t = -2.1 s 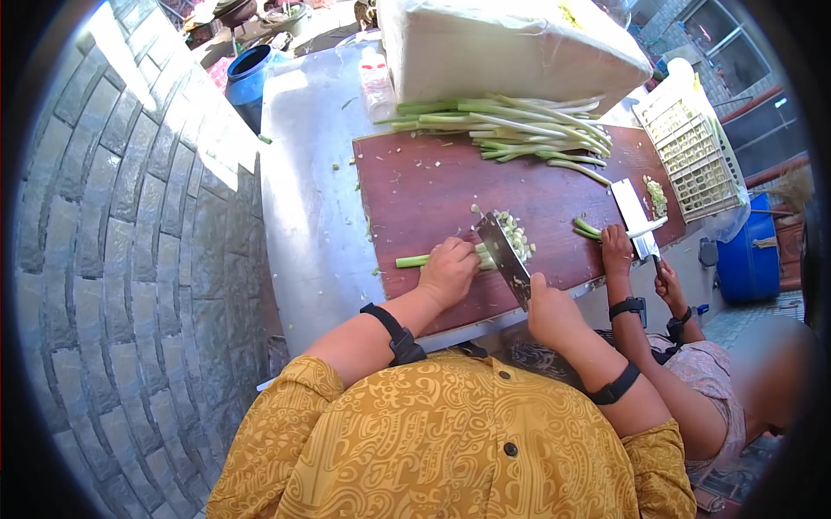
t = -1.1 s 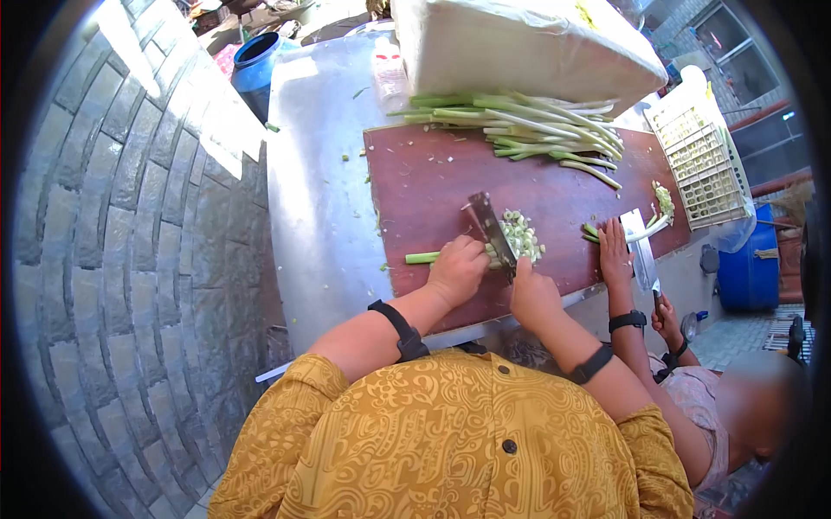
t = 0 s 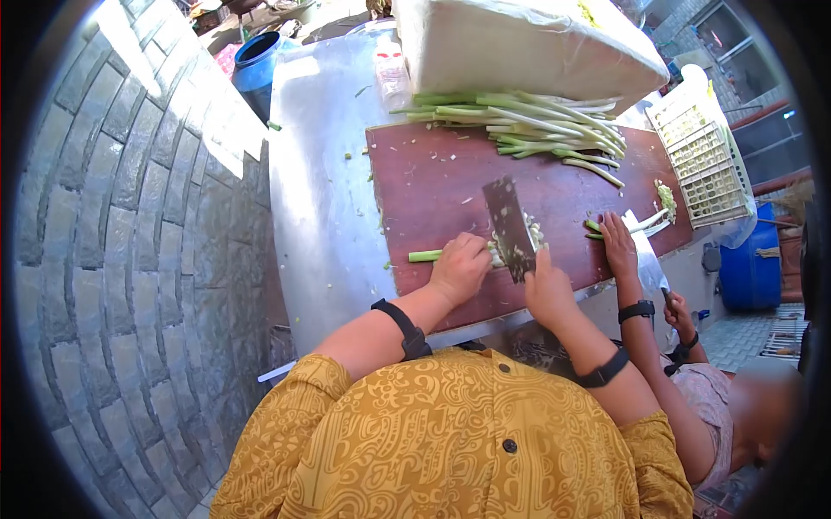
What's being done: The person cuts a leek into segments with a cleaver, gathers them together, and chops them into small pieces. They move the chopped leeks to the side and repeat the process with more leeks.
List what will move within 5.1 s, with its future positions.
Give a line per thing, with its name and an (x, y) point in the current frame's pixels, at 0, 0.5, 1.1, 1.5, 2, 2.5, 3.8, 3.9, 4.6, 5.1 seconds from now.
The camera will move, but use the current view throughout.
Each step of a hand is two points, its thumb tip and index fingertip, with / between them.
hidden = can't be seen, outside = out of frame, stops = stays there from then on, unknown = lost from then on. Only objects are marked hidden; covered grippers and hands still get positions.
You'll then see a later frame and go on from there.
steel cleaver: (509, 228) (491, 225) (514, 244) (502, 260) (504, 233) (492, 222) (481, 247) (474, 237) (494, 240) (484, 254)
left hand: (487, 266)/(487, 261) (487, 266)/(485, 260) (475, 277)/(475, 261) (474, 269)/(474, 262) (473, 268)/(472, 262) (473, 268)/(471, 264) (471, 265)/(468, 260) (472, 264)/(469, 260) (465, 277)/(466, 265) (466, 267)/(466, 262)
right hand: (528, 275)/(538, 260) (514, 277)/(521, 259) (535, 292)/(545, 278) (530, 310)/(536, 294) (523, 282)/(533, 268) (506, 275)/(515, 260) (515, 297)/(518, 279) (509, 290)/(511, 272) (518, 288)/(527, 269) (518, 305)/(519, 285)

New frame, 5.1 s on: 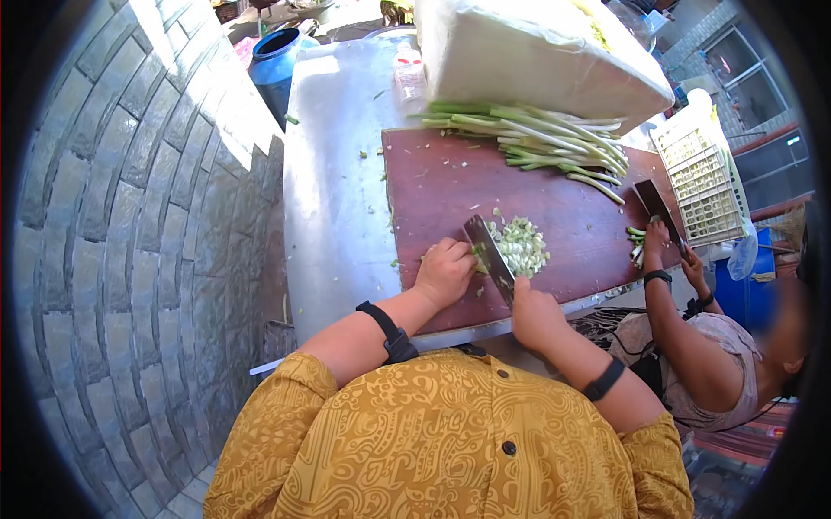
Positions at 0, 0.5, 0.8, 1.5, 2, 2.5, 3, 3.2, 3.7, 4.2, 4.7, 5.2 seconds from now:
steel cleaver: (490, 257) (493, 247) (487, 256) (488, 257) (491, 228) (496, 236) (489, 267) (484, 259) (481, 244) (469, 228) (469, 247) (473, 225)
right hand: (519, 308)/(522, 288) (516, 295)/(526, 277) (513, 305)/(518, 289) (517, 305)/(522, 291) (501, 275)/(515, 260) (514, 280)/(524, 263) (518, 318)/(524, 301) (511, 310)/(515, 292) (502, 290)/(513, 275) (487, 279)/(495, 263) (497, 294)/(503, 277) (486, 271)/(498, 257)

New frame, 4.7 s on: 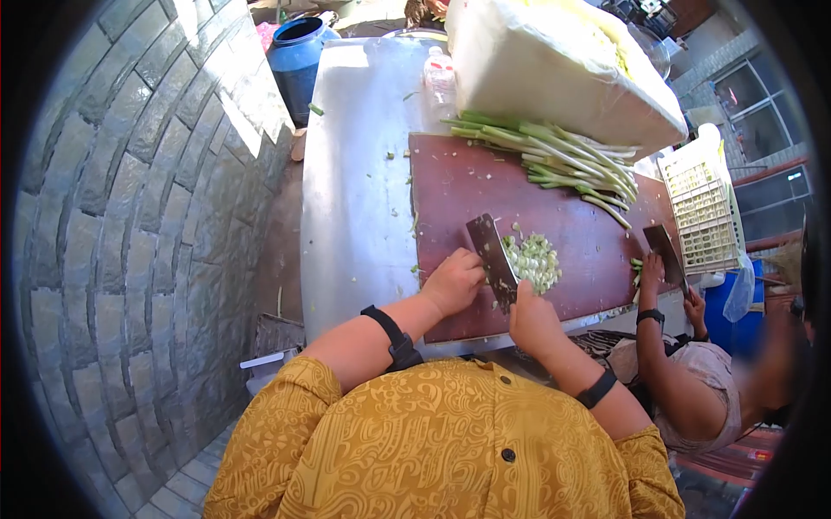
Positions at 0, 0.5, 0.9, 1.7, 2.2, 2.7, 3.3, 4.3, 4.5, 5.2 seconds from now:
steel cleaver: (492, 259) (496, 238) (499, 239) (501, 266) (499, 234) (500, 267) (509, 239) (492, 244) (489, 258) (499, 236)
right hand: (516, 307)/(523, 291) (505, 284)/(517, 271) (506, 281)/(519, 267) (524, 311)/(533, 299) (507, 280)/(520, 267) (522, 314)/(531, 298) (516, 281)/(529, 268) (510, 288)/(520, 273) (514, 304)/(521, 291) (510, 279)/(523, 268)

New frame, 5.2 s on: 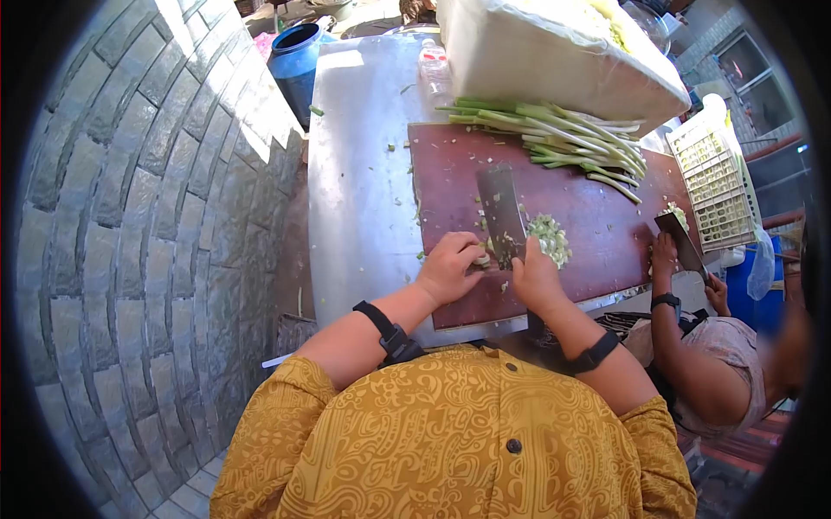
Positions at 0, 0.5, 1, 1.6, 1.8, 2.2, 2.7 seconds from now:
steel cleaver: (501, 217) (491, 243) (489, 220) (488, 246) (486, 244) (496, 220) (486, 242)
left hand: (479, 269)/(481, 255) (477, 263)/(477, 256) (479, 269)/(479, 264) (476, 267)/(476, 262) (477, 268)/(477, 263) (477, 271)/(480, 266) (464, 270)/(464, 259)
right hand: (515, 259)/(528, 247) (517, 289)/(522, 274) (504, 262)/(513, 248) (511, 293)/(521, 277) (511, 293)/(520, 277) (504, 260)/(518, 247) (509, 288)/(518, 273)

